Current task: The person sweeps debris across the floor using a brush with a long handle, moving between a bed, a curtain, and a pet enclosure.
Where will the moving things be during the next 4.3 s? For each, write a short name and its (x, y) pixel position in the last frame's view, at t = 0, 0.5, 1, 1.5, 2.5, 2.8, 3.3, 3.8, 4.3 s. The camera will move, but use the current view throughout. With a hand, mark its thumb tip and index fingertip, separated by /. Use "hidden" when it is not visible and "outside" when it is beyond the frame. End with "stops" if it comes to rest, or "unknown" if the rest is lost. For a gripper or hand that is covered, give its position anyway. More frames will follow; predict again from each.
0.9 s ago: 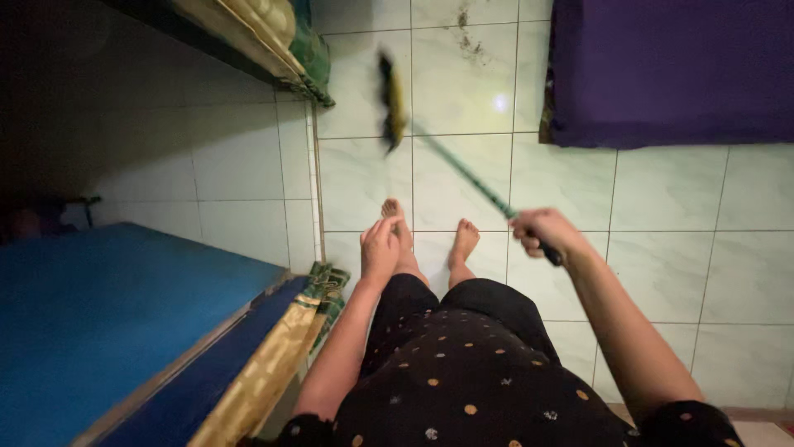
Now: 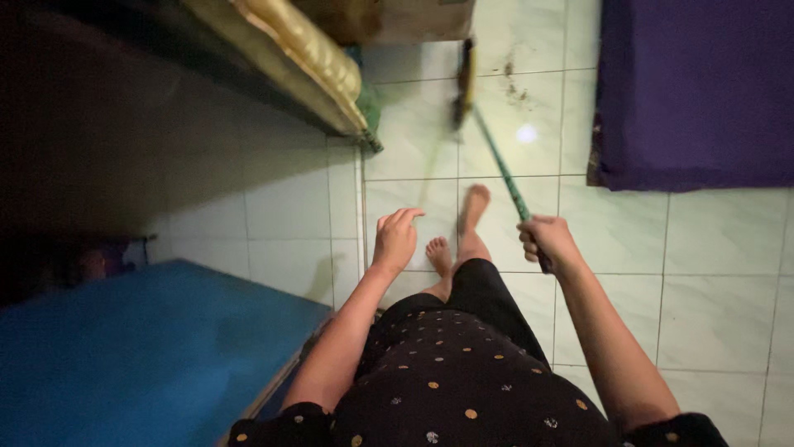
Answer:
broom with green handle and black bristles: (493, 149) (455, 179) (537, 25) (558, 149) (534, 91) (564, 84) (546, 119) (546, 152) (565, 120)
left hand: (408, 226)/(421, 213) (431, 169)/(446, 157) (428, 132)/(443, 119) (463, 86)/(480, 82) (450, 77)/(470, 79) (468, 73)/(488, 77) (459, 79)/(478, 84) (460, 80)/(480, 84) (473, 87)/(492, 93)
right hand: (520, 225)/(520, 229) (496, 223)/(498, 229) (540, 104)/(542, 109) (509, 236)/(520, 238) (482, 127)/(479, 133) (492, 165)/(499, 165) (489, 188)/(496, 188) (486, 180)/(483, 189) (478, 201)/(495, 198)

